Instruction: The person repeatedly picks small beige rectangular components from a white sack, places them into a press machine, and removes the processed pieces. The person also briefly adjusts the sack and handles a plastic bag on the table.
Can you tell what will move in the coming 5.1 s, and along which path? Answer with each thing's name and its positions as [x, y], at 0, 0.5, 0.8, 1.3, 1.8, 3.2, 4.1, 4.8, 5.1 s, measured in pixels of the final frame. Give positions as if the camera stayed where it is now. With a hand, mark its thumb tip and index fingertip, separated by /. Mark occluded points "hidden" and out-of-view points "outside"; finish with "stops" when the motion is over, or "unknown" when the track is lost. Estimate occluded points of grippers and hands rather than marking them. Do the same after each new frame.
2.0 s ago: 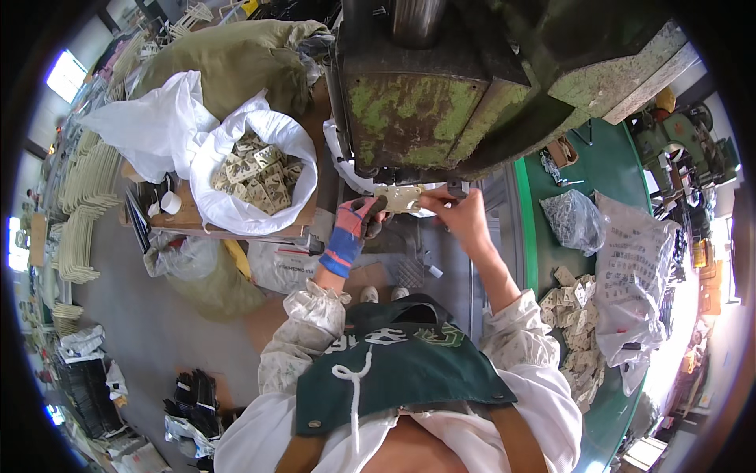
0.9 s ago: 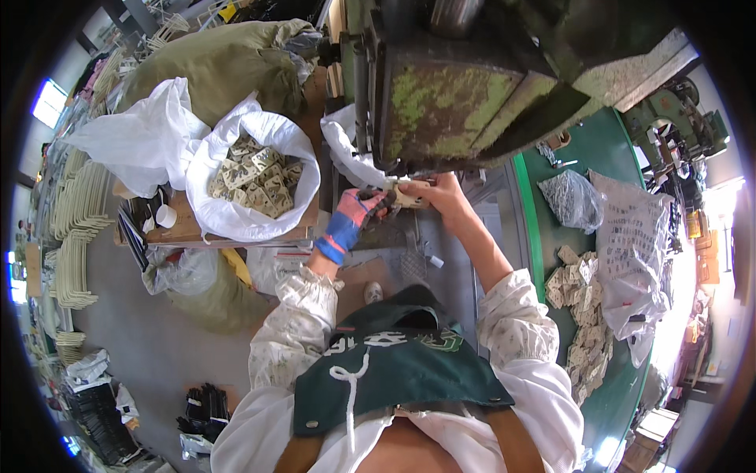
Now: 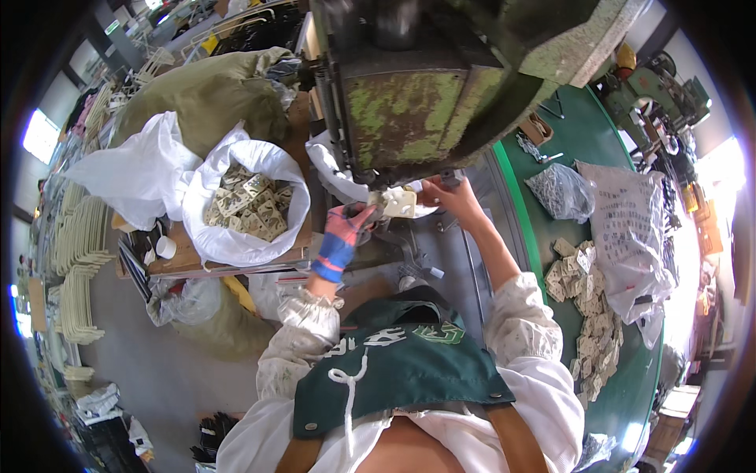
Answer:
beige rectangular plate: [396, 202] [362, 251] [362, 249] [378, 230] [386, 218] [374, 209] stops
left hand: [373, 209]/[369, 216] [342, 258]/[343, 259] [338, 254]/[340, 255] [359, 238]/[359, 245] [374, 240]/[378, 238] [358, 213]/[362, 221] stops
right hand: [425, 187]/[425, 186] [410, 197]/[409, 196] [417, 188]/[418, 185] [412, 203]/[408, 199] [393, 236]/[388, 230] [403, 208]/[398, 182] [425, 200]/[420, 198] [397, 199]/[396, 198] [398, 196]/[396, 194]

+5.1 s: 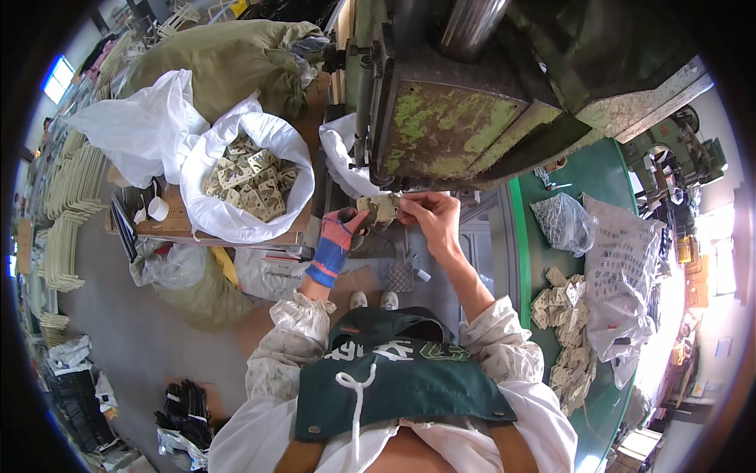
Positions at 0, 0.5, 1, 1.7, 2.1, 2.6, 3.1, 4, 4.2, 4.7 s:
beige rectangular plate: [380, 208] [381, 208] [381, 201] [383, 202] [390, 199] [389, 197] [390, 200] [401, 200] stops
left hand: [361, 213]/[364, 216] [366, 214]/[362, 219] [358, 207]/[358, 212] [362, 203]/[358, 211] [372, 200]/[367, 207] [364, 203]/[366, 206] [368, 207]/[367, 208] [377, 199]/[375, 201] [377, 203]/[380, 202] [373, 217]/[379, 210]
right hand: [406, 199]/[404, 196] [402, 204]/[404, 203] [395, 206]/[407, 198] [391, 210]/[403, 212] [403, 202]/[411, 205] [395, 206]/[401, 209] [412, 206]/[417, 210] [421, 200]/[435, 206] [423, 196]/[438, 205] [417, 202]/[426, 205]

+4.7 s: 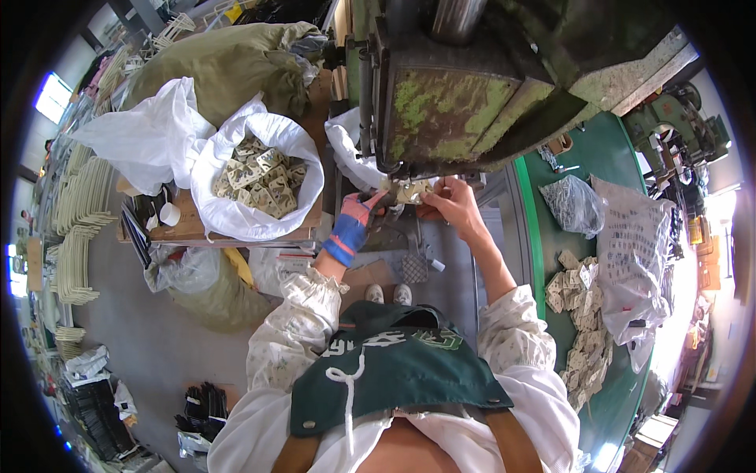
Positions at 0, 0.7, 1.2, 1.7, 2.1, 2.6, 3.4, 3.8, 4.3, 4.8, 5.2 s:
beige rectangular plate: [409, 192] [405, 190] [387, 194] hidden hidden hidden hidden hidden hidden hidden hidden
beige rectangular plate: hidden hidden hidden hidden [565, 237] [416, 246] [379, 231] [392, 228] [405, 194] [400, 197] [407, 195]
small brass fitting: hidden hidden hidden hidden hidden [437, 189] [402, 192] [397, 196] hidden hidden hidden
left hand: [383, 208]/[388, 200] [387, 197]/[386, 203] [361, 201]/[364, 194] [277, 202]/[285, 204] [379, 235]/[387, 238] [413, 248]/[411, 255] [371, 243]/[373, 244] [381, 239]/[383, 240] [390, 199]/[389, 204] [378, 193]/[386, 211] [380, 194]/[384, 209]
right hand: [425, 190]/[434, 192] [425, 190]/[432, 189] [448, 219]/[448, 219] [555, 262]/[557, 257] [566, 244]/[570, 237] [443, 191]/[438, 186] [415, 190]/[410, 189] [410, 196]/[414, 189] [422, 186]/[423, 181] [421, 179]/[420, 176] [436, 198]/[433, 190]

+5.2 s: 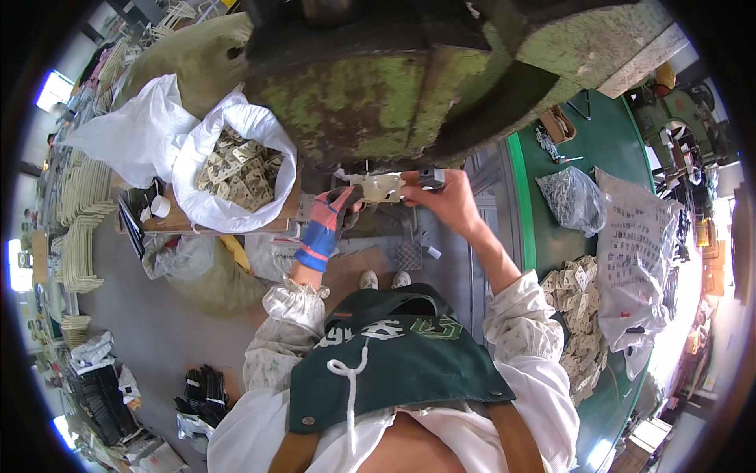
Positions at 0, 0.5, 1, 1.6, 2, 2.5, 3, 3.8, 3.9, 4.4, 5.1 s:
beige rectangular plate: [378, 188] [366, 187] [382, 182] [381, 190] [382, 188] [351, 221] [336, 219] [341, 191] [348, 192] [334, 200] [330, 199]
left hand: [350, 187]/[355, 202] [358, 188]/[364, 203] [355, 185]/[363, 193] [359, 191]/[360, 198] [358, 187]/[358, 191] [327, 221]/[330, 225] [316, 223]/[321, 227] [322, 205]/[329, 219] [329, 203]/[339, 216] [314, 213]/[334, 213] [314, 211]/[320, 226]
right hand: [408, 192]/[406, 182] [388, 206]/[374, 188] [387, 176]/[390, 176] [389, 187]/[390, 187] [401, 184]/[399, 187] [406, 180]/[407, 171] [411, 172]/[414, 162] [406, 177]/[406, 179] [414, 174]/[417, 173] [401, 169]/[401, 162] [389, 179]/[384, 188]

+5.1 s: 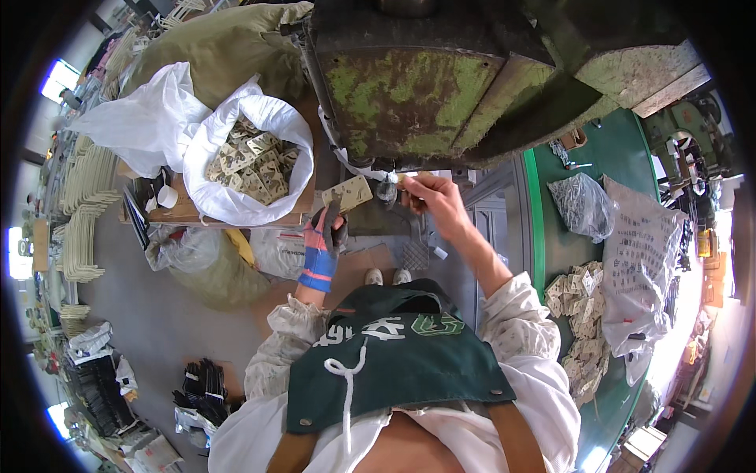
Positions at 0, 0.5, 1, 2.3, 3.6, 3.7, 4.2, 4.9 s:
beige rectangular plate: [347, 195] [375, 184] [377, 186] [381, 187] [383, 183] [385, 181] stops
left hand: [331, 207]/[337, 221] [354, 192]/[362, 202] [353, 194]/[359, 187] [357, 199]/[361, 193] [354, 203]/[361, 186] [355, 201]/[362, 182] [366, 186]/[374, 181] [368, 189]/[366, 190]
right hand: [410, 177]/[403, 186] [393, 192]/[384, 199] [421, 206]/[415, 201] [402, 188]/[407, 182] [393, 190]/[406, 186] [395, 188]/[410, 185] [407, 181]/[418, 179] [398, 185]/[416, 187]

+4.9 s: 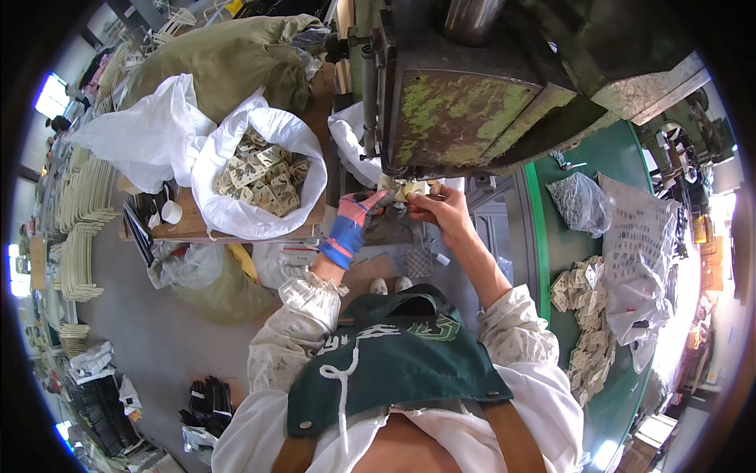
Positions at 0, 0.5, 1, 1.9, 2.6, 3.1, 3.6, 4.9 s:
left hand: [383, 198]/[380, 199] [380, 201]/[382, 186] [381, 199]/[383, 186] [387, 199]/[389, 199] [388, 197]/[386, 193] [283, 170]/[266, 157] [297, 190]/[290, 175] [435, 263]/[437, 257]
right hand: [414, 194]/[430, 195] [426, 194]/[433, 195] [426, 191]/[435, 194] [433, 191]/[439, 187] [435, 190]/[439, 190] [343, 235]/[347, 233] [486, 267]/[489, 265] [540, 224]/[543, 218]

